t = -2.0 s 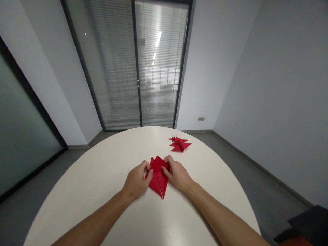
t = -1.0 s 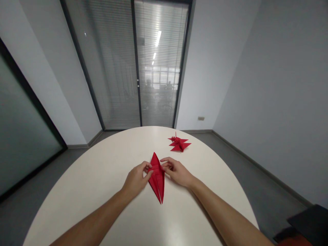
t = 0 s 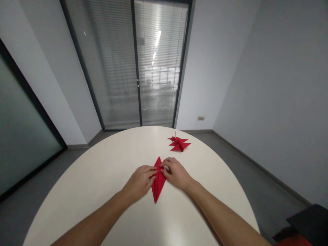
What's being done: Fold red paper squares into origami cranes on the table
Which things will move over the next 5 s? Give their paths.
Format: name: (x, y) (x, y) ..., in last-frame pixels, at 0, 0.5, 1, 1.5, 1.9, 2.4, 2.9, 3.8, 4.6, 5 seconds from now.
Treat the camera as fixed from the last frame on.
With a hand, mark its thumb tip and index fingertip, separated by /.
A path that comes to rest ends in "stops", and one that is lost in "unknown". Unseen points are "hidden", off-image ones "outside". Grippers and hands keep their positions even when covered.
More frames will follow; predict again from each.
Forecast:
partly folded red origami paper: (157, 178) (158, 179) (159, 178) (158, 177) (157, 175) (157, 172) (158, 170) stops
left hand: (154, 176)/(160, 173) (154, 178)/(162, 174) (154, 181)/(164, 176) (154, 181)/(159, 181) (154, 178)/(159, 176) (156, 180)/(160, 172) (149, 179)/(159, 173) (154, 179)/(163, 174) (152, 176)/(156, 177) (151, 176)/(156, 177)
right hand: (164, 170)/(160, 168) (164, 173)/(157, 165) (160, 182)/(159, 162) (161, 182)/(158, 164) (162, 183)/(157, 167) (161, 177)/(157, 168) (163, 172)/(159, 173) (158, 184)/(158, 163) (162, 177)/(159, 165) (163, 175)/(161, 175)

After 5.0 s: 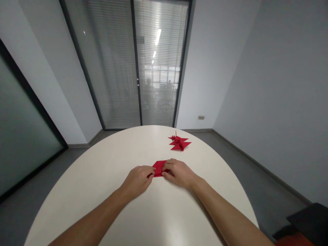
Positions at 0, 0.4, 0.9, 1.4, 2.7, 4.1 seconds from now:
partly folded red origami paper: (159, 169) (159, 169) (159, 168) (156, 169) (152, 166) (153, 167)
left hand: (152, 175)/(156, 176) (150, 174)/(157, 172) (148, 176)/(157, 174) (150, 180)/(159, 177) (152, 177)/(157, 171) (148, 169)/(154, 168)
right hand: (163, 173)/(161, 174) (166, 168)/(162, 168) (165, 169)/(161, 170) (161, 175)/(156, 171) (164, 181)/(160, 178) (163, 175)/(155, 173)

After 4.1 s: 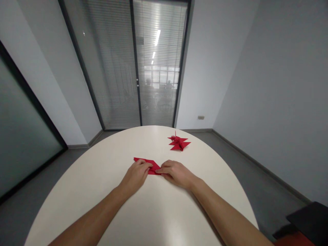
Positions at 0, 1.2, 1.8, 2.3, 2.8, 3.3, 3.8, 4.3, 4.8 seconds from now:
left hand: (148, 169)/(153, 167) (149, 176)/(156, 166) (146, 170)/(145, 159) (151, 175)/(153, 164) (150, 174)/(153, 164) (149, 173)/(154, 165) (147, 171)/(153, 166) (146, 166)/(150, 165) (148, 171)/(153, 164)
right hand: (162, 174)/(155, 172) (158, 185)/(154, 168) (158, 185)/(155, 167) (158, 185)/(155, 167) (165, 171)/(161, 171) (167, 168)/(163, 170) (167, 169)/(162, 169) (166, 170)/(160, 168) (168, 165)/(162, 165)

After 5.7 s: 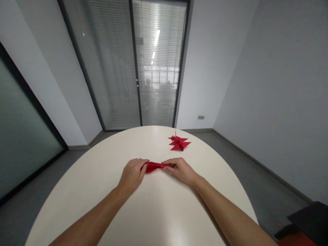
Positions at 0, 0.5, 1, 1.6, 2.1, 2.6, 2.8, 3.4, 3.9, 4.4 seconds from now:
left hand: (145, 165)/(149, 163) (146, 164)/(149, 162) (143, 163)/(147, 162) (155, 175)/(159, 167) (154, 176)/(159, 165) (152, 172)/(156, 166) (151, 172)/(156, 166) (151, 169)/(153, 170) (148, 170)/(153, 167) (147, 172)/(154, 170)
right hand: (164, 168)/(160, 166) (163, 167)/(161, 167) (166, 166)/(163, 169) (167, 163)/(169, 169) (160, 178)/(156, 163) (164, 171)/(160, 171) (165, 170)/(163, 172) (164, 170)/(165, 173) (166, 169)/(162, 170) (165, 172)/(162, 175)

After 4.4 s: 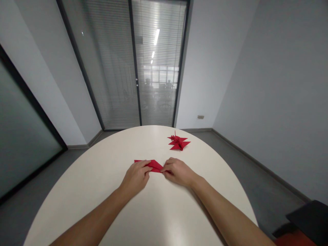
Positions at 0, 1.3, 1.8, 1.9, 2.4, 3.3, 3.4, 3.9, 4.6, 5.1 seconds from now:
partly folded red origami paper: (154, 166) (156, 169) (157, 169) (158, 169) (158, 170) (158, 168) (158, 168) (158, 168) (158, 169) (158, 172)
left hand: (147, 171)/(154, 170) (153, 185)/(159, 170) (153, 188)/(159, 169) (154, 188)/(159, 169) (156, 188)/(162, 172) (156, 188)/(163, 176) (156, 188)/(163, 174) (154, 192)/(161, 188) (156, 179)/(162, 175) (154, 178)/(161, 175)
right hand: (165, 172)/(162, 175) (163, 175)/(156, 176) (163, 173)/(157, 175) (163, 172)/(157, 172) (162, 172)/(158, 164) (163, 169)/(159, 168) (162, 170)/(158, 166) (162, 171)/(158, 162) (160, 177)/(158, 166) (162, 174)/(158, 171)

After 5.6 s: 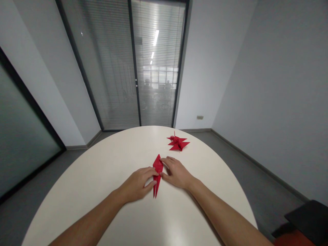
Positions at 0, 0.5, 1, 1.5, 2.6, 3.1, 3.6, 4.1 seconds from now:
left hand: (155, 182)/(160, 176) (157, 190)/(160, 182) (154, 183)/(156, 181) (152, 176)/(155, 179) (150, 178)/(156, 177) (152, 176)/(155, 177) (150, 173)/(153, 174) (148, 170)/(153, 167)
right hand: (162, 174)/(159, 161) (162, 175)/(157, 167) (160, 175)/(157, 175) (159, 173)/(158, 174) (161, 175)/(158, 173) (160, 175)/(156, 174) (161, 179)/(157, 171) (161, 177)/(156, 170)

